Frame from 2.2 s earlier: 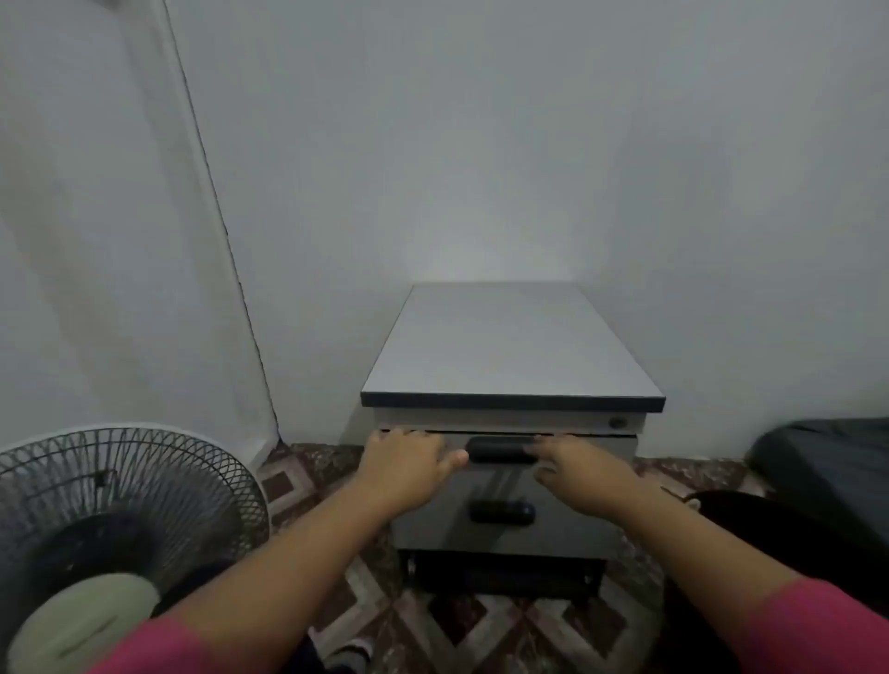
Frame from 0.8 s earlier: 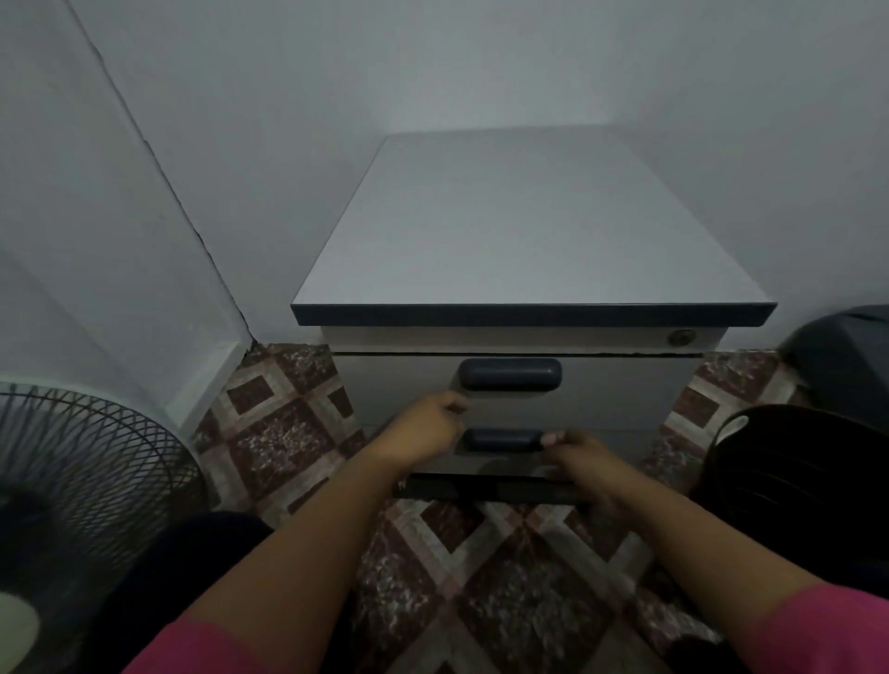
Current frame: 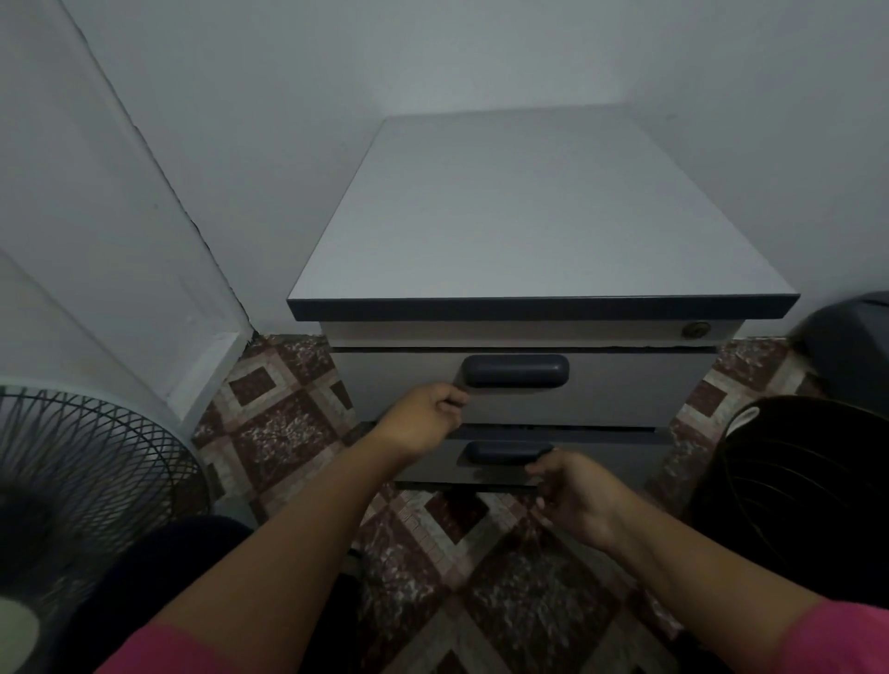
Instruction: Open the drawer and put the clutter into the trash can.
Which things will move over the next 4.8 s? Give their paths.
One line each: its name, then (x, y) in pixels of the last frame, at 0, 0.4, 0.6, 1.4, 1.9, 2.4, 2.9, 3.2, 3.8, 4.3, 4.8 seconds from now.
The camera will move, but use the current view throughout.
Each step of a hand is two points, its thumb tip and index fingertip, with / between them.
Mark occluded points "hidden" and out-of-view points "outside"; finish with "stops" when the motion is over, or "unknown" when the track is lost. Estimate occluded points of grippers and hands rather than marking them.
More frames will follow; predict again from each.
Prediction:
grey lower drawer: (507, 456) (514, 488) (514, 496) (514, 556) (520, 571) stops
white printed card with clear blister: hidden hidden hidden (459, 555) (459, 555) (464, 560) (464, 582) (472, 572) (473, 590) (474, 562) (681, 525)
white packet with gold circle: hidden (496, 454) (496, 454) (496, 454) (496, 454) (496, 603) (517, 611) (534, 608) (579, 622) (624, 561) (859, 513)
left hand: (454, 415)/(467, 401) (460, 461)/(467, 457) (455, 473)/(462, 481) (459, 626)/(463, 647) (465, 565)/(469, 576) (470, 541)/(469, 504) (471, 545)/(443, 477) (451, 535)/(435, 479) (466, 562)/(447, 507) (437, 519)/(453, 493) (585, 505)/(598, 476)
right hand: (523, 475)/(523, 463) (532, 534)/(522, 530) (569, 491)/(555, 491) (587, 649)/(584, 649) (569, 646)/(575, 623) (521, 599)/(528, 563) (530, 603)/(527, 542) (570, 593)/(555, 572) (617, 629)/(621, 582) (671, 569)/(652, 542) outside

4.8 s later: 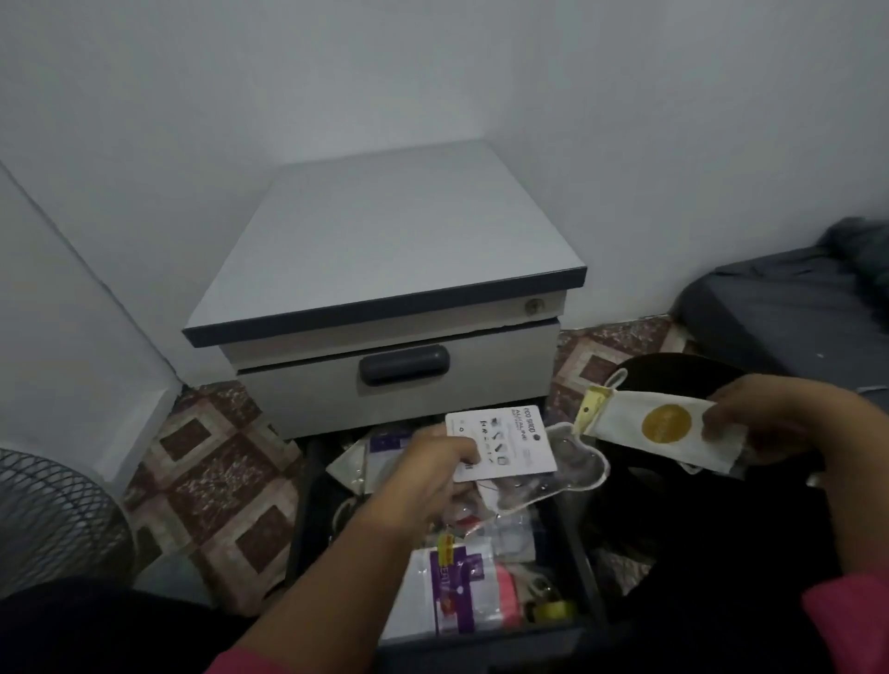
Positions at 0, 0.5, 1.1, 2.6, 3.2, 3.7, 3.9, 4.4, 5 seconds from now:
black trash can: (694, 452) (694, 452) (705, 448) (660, 446) stops
white packet with gold circle: (664, 424) (686, 447) hidden (612, 509) (612, 509) (612, 509) (612, 509) hidden hidden
bunch of blue Faster and purple packets: (438, 591) (438, 591) (438, 591) (406, 599) (399, 597) (360, 544) (413, 486) (615, 449) (629, 472)
clear plastic blister pack: hidden hidden (509, 522) (472, 545) (459, 547) (541, 491) (615, 449) hidden hidden
left hand: (475, 466)/(485, 440) (637, 422)/(635, 423) (485, 474)/(483, 464) (411, 592)/(414, 543) (357, 614)/(382, 567) (362, 529)/(365, 515) (408, 474)/(412, 458) (610, 417)/(590, 438) (443, 441)/(444, 423)
right hand: (713, 440)/(704, 428) (698, 436)/(722, 438) (609, 461)/(603, 454) (466, 564)/(458, 514) (443, 555)/(434, 505) (521, 442)/(518, 452) (593, 408)/(585, 416) (641, 398)/(654, 399) (507, 447)/(495, 430)

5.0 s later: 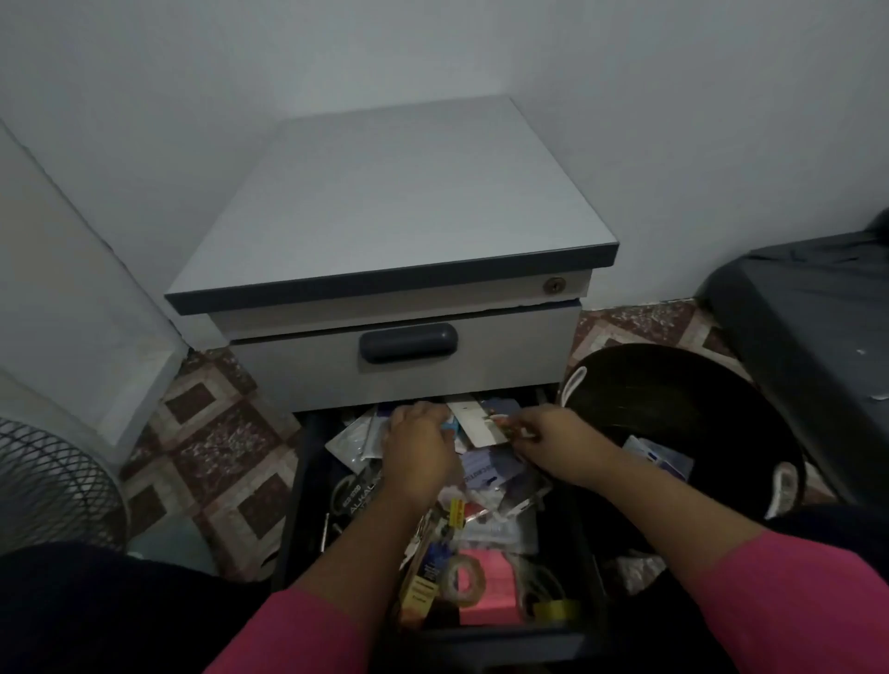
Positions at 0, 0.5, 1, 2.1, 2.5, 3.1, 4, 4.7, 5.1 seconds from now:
clear sleeve with purple header: (381, 434) (388, 429) (388, 435) (414, 428) (423, 435) (498, 434) (605, 468) stops
bunch of white, grey and food-print cards: (486, 422) (483, 425) (484, 423) (482, 429) (490, 427) (636, 416) (654, 498) stops
bunch of precaution card, tags and screen protector: (497, 475) (497, 475) (497, 475) (497, 475) (497, 475) (497, 475) (497, 475) (479, 473) (481, 482)
left hand: (446, 425)/(448, 405) (449, 438)/(446, 436) (454, 466)/(419, 428) (438, 448)/(393, 417) (428, 464)/(405, 444) (479, 424)/(490, 428) (475, 438)/(478, 429) (450, 477)/(399, 465) (459, 547)/(455, 500)
right hand: (513, 436)/(501, 416) (489, 474)/(482, 433) (488, 460)/(488, 452) (487, 455)/(513, 434) (499, 423)/(497, 427) (667, 405)/(673, 410) (615, 415)/(626, 422) (484, 500)/(511, 453) (497, 497)/(491, 423)

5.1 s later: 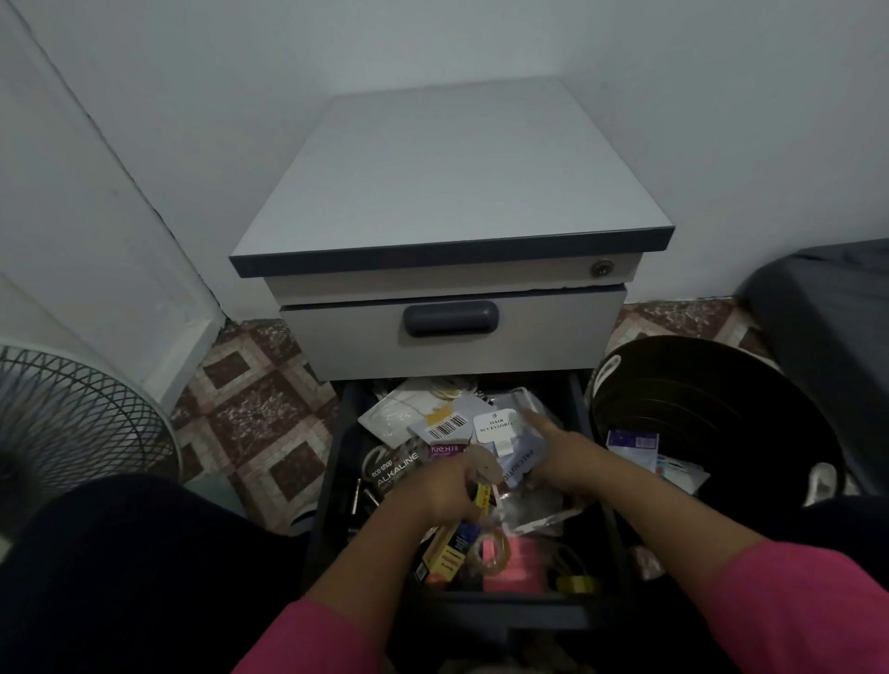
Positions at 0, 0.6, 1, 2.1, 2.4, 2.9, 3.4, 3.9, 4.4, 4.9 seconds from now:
yellow and blue glue packaging: (456, 539) (454, 537) (455, 536) (444, 524) (431, 505) (492, 468) (655, 457) (628, 462) stops
bunch of precaution card, tags and screen protector: (517, 456) (513, 452) (511, 451) (527, 461) (550, 448) (678, 436) (703, 411) (675, 447) stops
white plastic sleeve with dark purple header: hidden hidden hidden hidden hidden hidden (526, 423) (526, 423) (511, 426) (501, 467)
bunch of purple and red-white wrappers: hidden hidden hidden hidden hidden hidden (521, 466) (521, 466) (478, 472) (466, 527)
left hand: (489, 518)/(485, 474) (474, 518)/(471, 482) (480, 522)/(476, 487) (466, 486)/(458, 475) (429, 456)/(418, 453) (471, 424)/(471, 420) (656, 386)/(621, 392) (500, 414)/(502, 406) (457, 460)/(446, 425) (461, 449)/(451, 471)
right hand: (526, 474)/(523, 403) (518, 452)/(545, 428) (508, 447)/(535, 441) (532, 453)/(531, 448) (558, 433)/(559, 437) (684, 409)/(671, 420) (745, 387)/(769, 409) (660, 395)/(668, 408) (514, 474)/(516, 435) (518, 475)/(508, 469)

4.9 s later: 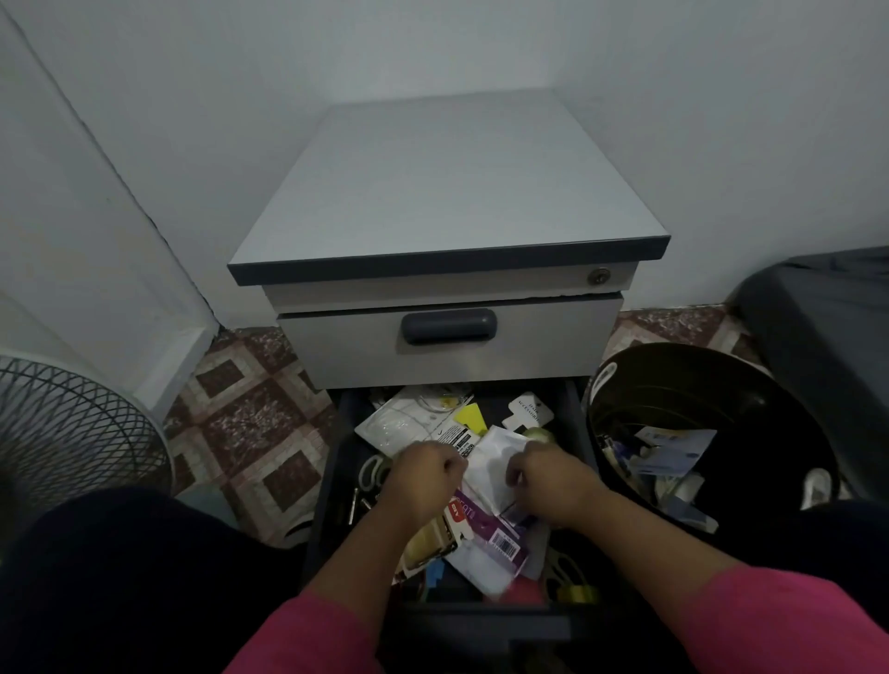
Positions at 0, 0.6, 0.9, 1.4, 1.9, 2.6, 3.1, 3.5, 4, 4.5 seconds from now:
clear blister with white and red backing card: (407, 420) (419, 408) (425, 410) (456, 441) (434, 474) (418, 464) (405, 455) (405, 448) (425, 444) (489, 458)
white plastic sleeve with dark purple header: (500, 475) (505, 477) (509, 480) (518, 512) (502, 501) (498, 536) (489, 543) (502, 506) (554, 453) (649, 430)
left hand: (459, 458)/(450, 480) (438, 411)/(426, 391) (443, 406)/(422, 394) (461, 460)/(457, 411) (435, 468)/(426, 460) (405, 458)/(389, 453) (401, 431)/(391, 435) (393, 436)/(395, 436) (409, 438)/(412, 434) (471, 450)/(471, 443)
right hand: (516, 483)/(507, 478) (498, 438)/(506, 412) (498, 446)/(505, 428) (507, 463)/(519, 474) (518, 453)/(534, 454) (519, 509)/(532, 489) (507, 522)/(517, 489) (514, 486)/(526, 480) (573, 440)/(569, 421) (662, 421)/(667, 400)

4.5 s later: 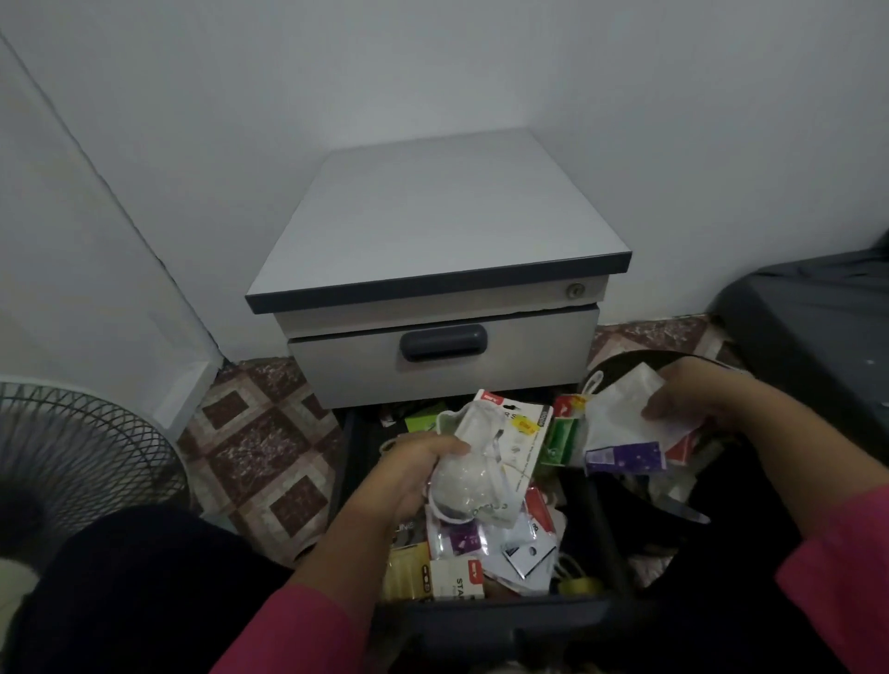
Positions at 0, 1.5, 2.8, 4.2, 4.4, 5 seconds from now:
white plastic sleeve with dark purple header: (629, 424) (649, 445) (649, 445) hidden hidden hidden
bunch of purple and red-white wrappers: (497, 539) (486, 528) (505, 455) (655, 451) stops
staples card with yellowish blister: (433, 575) (433, 575) (433, 575) (438, 583) (441, 580) (443, 560)
bunch of white cards with QR code: hidden (511, 557) (511, 557) (496, 527) (491, 529) (498, 523)
left hand: (470, 454)/(471, 449) (444, 519)/(448, 488) (476, 450)/(470, 439) (464, 558)/(459, 536) (460, 589)/(457, 555) (457, 548)/(459, 529)
right hand: (643, 417)/(648, 400) (521, 508)/(523, 488) (569, 448)/(559, 445) (513, 552)/(522, 505) (525, 548)/(526, 493) (515, 537)/(517, 495)

